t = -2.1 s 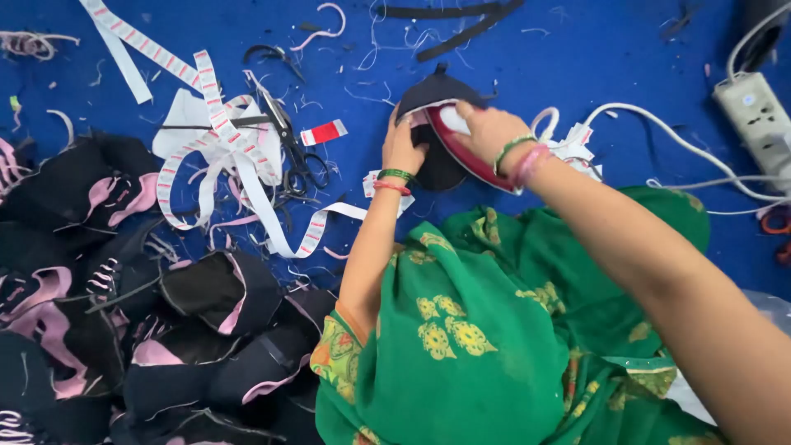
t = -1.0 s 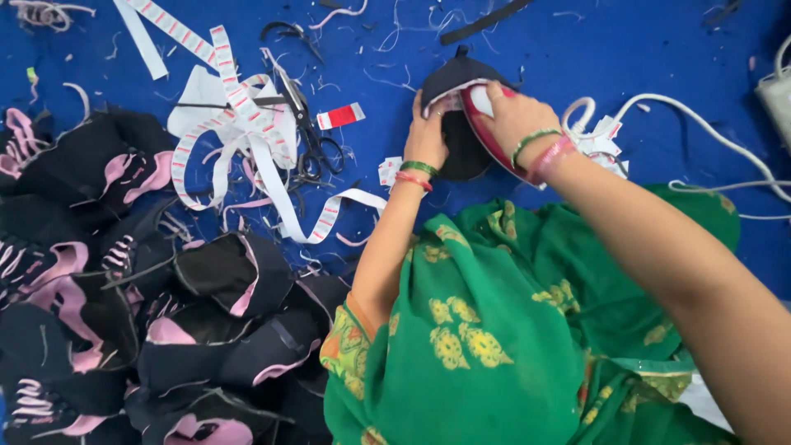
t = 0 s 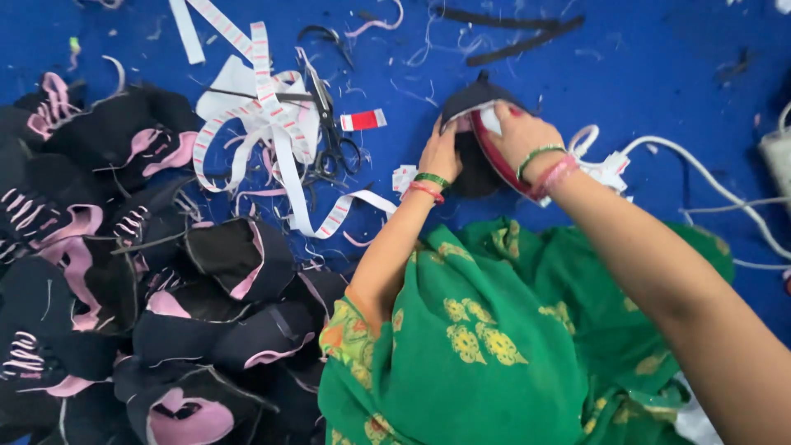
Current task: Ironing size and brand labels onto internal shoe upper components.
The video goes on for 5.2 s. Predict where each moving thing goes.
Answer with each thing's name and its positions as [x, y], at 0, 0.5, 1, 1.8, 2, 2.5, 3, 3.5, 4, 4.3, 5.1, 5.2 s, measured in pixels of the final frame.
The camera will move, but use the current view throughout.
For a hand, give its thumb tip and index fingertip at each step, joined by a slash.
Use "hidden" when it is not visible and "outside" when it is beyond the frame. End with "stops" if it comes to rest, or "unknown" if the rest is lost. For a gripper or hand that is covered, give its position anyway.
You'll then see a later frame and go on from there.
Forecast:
red and white electric iron: [507, 151] [576, 49] [551, 72] [598, 83] stops
navy shoe upper with pink lining: [241, 260] [241, 260] [194, 262] [274, 129] [451, 119] [472, 141] [471, 147] [472, 139] [478, 127] stops
small white label with red print: hidden hidden hidden hidden hidden hidden hidden [389, 179] [472, 141] [474, 125] stops
right hand: [489, 135]/[499, 113] [580, 80]/[593, 78] [580, 95]/[584, 81] [471, 183]/[479, 145] [453, 163]/[461, 129] [503, 155]/[518, 145] [479, 193]/[466, 137] [477, 188]/[465, 129] [478, 186]/[475, 128] stops

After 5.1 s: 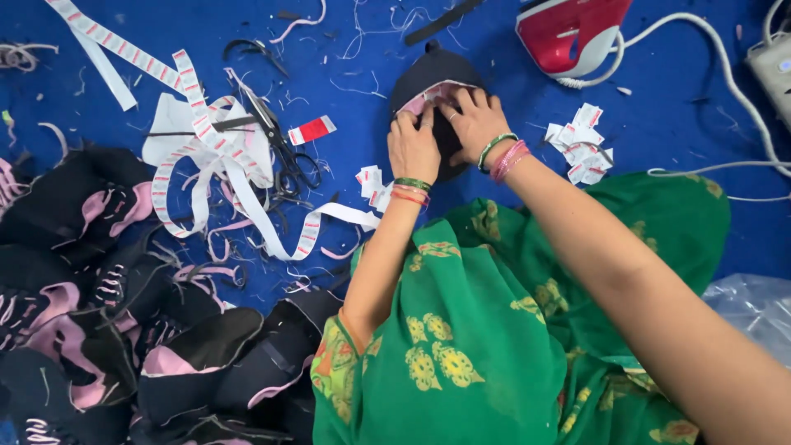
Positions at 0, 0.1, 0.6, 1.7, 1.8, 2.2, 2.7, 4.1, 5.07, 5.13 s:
red and white electric iron: [571, 37] [571, 37] [571, 37] [465, 128] [468, 128] [463, 121] [471, 137] [482, 137] stops
left hand: [425, 129]/[427, 99] [425, 128]/[428, 97] [427, 130]/[427, 93] [429, 129]/[423, 92] [429, 129]/[424, 92] [422, 131]/[423, 109] [426, 132]/[403, 85] [419, 127]/[418, 86] [412, 136]/[424, 86] [413, 135]/[425, 87]
right hand: [455, 162]/[438, 100] [455, 160]/[439, 99] [544, 90]/[584, 72] [445, 110]/[458, 76] [450, 112]/[463, 77] [440, 99]/[453, 66] [448, 116]/[457, 82] [457, 100]/[474, 64] [457, 117]/[469, 86] [460, 116]/[475, 85]

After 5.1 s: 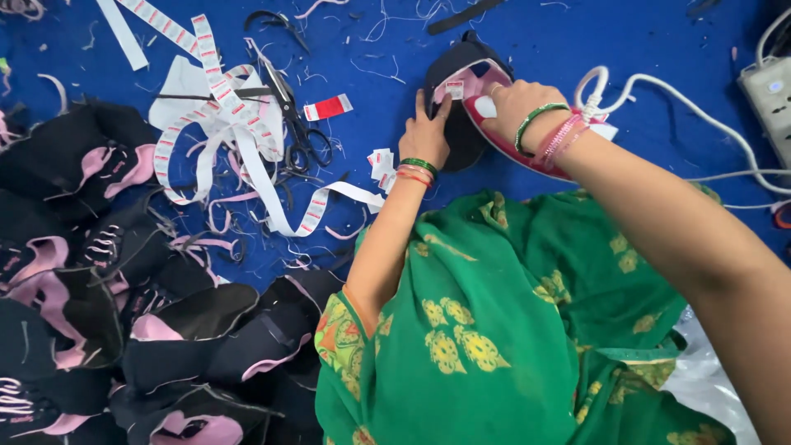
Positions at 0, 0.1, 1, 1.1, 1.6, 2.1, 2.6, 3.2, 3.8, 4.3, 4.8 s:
red and white electric iron: [519, 130] [522, 128] [528, 29] [540, 39] [543, 59] [558, 63] stops
navy shoe upper with pink lining: [117, 237] [117, 237] [117, 237] [117, 237] [58, 167] [283, 90] [407, 77] [396, 141] [415, 118] [453, 128] [457, 131]
small white label with red print: hidden hidden hidden hidden hidden hidden hidden hidden hidden [401, 175] [457, 150]
right hand: [485, 123]/[498, 96] [488, 122]/[504, 95] [537, 52]/[539, 44] [552, 47]/[545, 25] [551, 91]/[555, 66] [431, 167]/[443, 127] [448, 87]/[483, 5] [429, 150]/[457, 117] [458, 155]/[454, 143] [455, 161]/[443, 120] [460, 168]/[472, 113]

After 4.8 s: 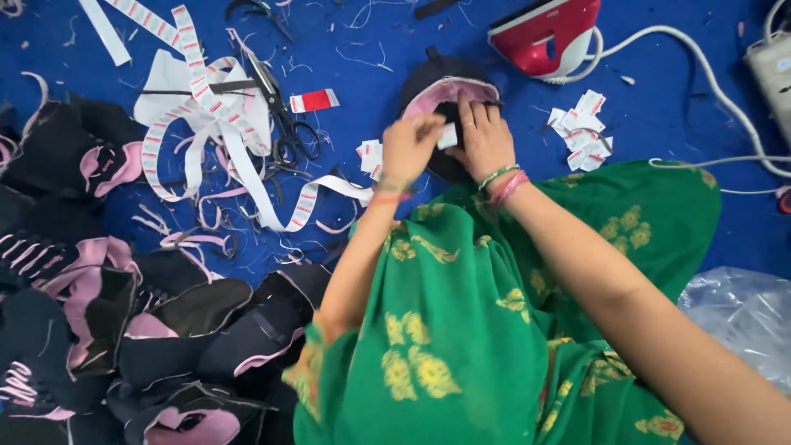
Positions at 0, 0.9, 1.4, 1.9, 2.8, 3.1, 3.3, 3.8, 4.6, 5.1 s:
red and white electric iron: [548, 37] [548, 37] [548, 37] [533, 74] [482, 116] [479, 119] [491, 127] [470, 113] [470, 111] [492, 106]
navy shoe upper with pink lining: [450, 114] [444, 108] [450, 113] [454, 109] [448, 105] [446, 105] [434, 109] [445, 99] [446, 102] [447, 95]
small white label with red print: [446, 136] [444, 92] [445, 96] [451, 93] hidden hidden hidden hidden hidden [438, 80]
left hand: [431, 126]/[432, 113] [435, 128]/[441, 95] [443, 137]/[437, 92] [445, 137]/[444, 89] [447, 129]/[440, 87] [432, 131]/[430, 110] [425, 135]/[409, 96] [430, 130]/[413, 82] [428, 130]/[411, 81] [422, 125]/[430, 85]
right hand: [451, 154]/[461, 96] [451, 156]/[452, 99] [498, 123]/[518, 97] [542, 63]/[577, 33] [466, 104]/[481, 66] [462, 100]/[472, 69] [463, 106]/[472, 72] [452, 106]/[461, 78] [448, 94]/[459, 63] [464, 100]/[476, 63]

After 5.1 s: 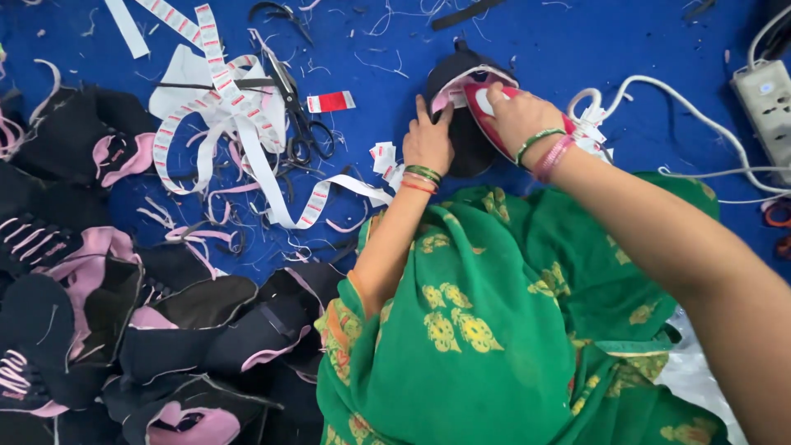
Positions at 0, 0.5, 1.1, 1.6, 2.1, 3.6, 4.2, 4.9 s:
red and white electric iron: [513, 124] [490, 118] [520, 133] [536, 100] [548, 75] [596, 75] stops
navy shoe upper with pink lining: [35, 344] [35, 344] [35, 344] [35, 344] outside [505, 131] stops
navy shoe upper with pink lining: [101, 294] [101, 294] [101, 294] [101, 294] [65, 265] [198, 199] stops
small white label with red print: hidden hidden hidden hidden hidden hidden [619, 136] [498, 178]
left hand: [440, 139]/[450, 101] [443, 139]/[440, 91] [435, 135]/[434, 92] unknown
right hand: [485, 117]/[498, 83] [467, 97]/[484, 71] [495, 116]/[507, 87] unknown

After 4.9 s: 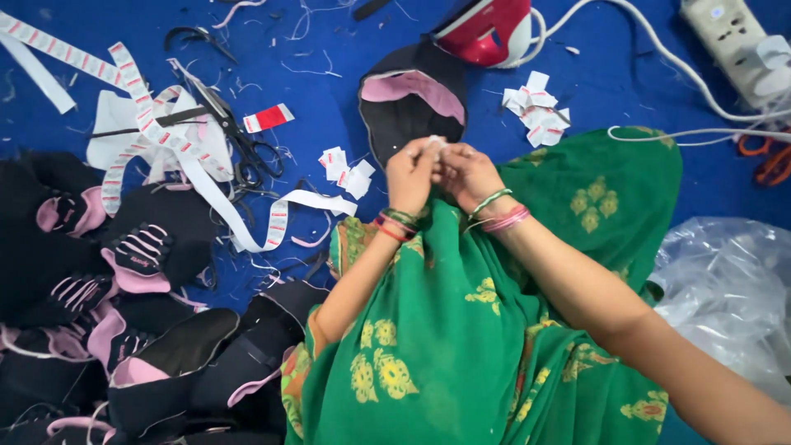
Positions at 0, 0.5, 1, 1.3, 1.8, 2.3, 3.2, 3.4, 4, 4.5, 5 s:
red and white electric iron: [488, 32] [488, 32] [488, 32] [488, 32] [488, 32] [472, 23] [418, 103] [415, 105] [424, 124] [408, 100] [452, 127]
navy shoe upper with pink lining: [413, 105] [385, 107] [392, 104] [389, 102] [383, 104] [385, 111] [375, 99] [371, 102] [365, 111] [368, 101] [386, 142]
small white label with red print: [435, 147] [370, 107] [387, 85] [388, 80] [380, 85] [377, 91] [368, 82] [365, 81] [366, 107] stops
left hand: [434, 147]/[438, 138] [369, 103]/[376, 94] [382, 74]/[386, 75] [382, 84]/[383, 78] [380, 117]/[377, 88] [389, 120]/[380, 86] [387, 116]/[370, 76] [385, 119]/[368, 75] [385, 149]/[349, 103] [382, 151]/[344, 101] [386, 174]/[355, 127]
right hand: [448, 150]/[449, 151] [410, 138]/[399, 93] [411, 141]/[403, 103] [409, 138]/[387, 90] [419, 125]/[403, 91] [483, 35]/[509, 9] [402, 91]/[407, 50] [396, 92]/[407, 56] [398, 112]/[401, 74] [382, 114]/[376, 91] [405, 112]/[404, 100]

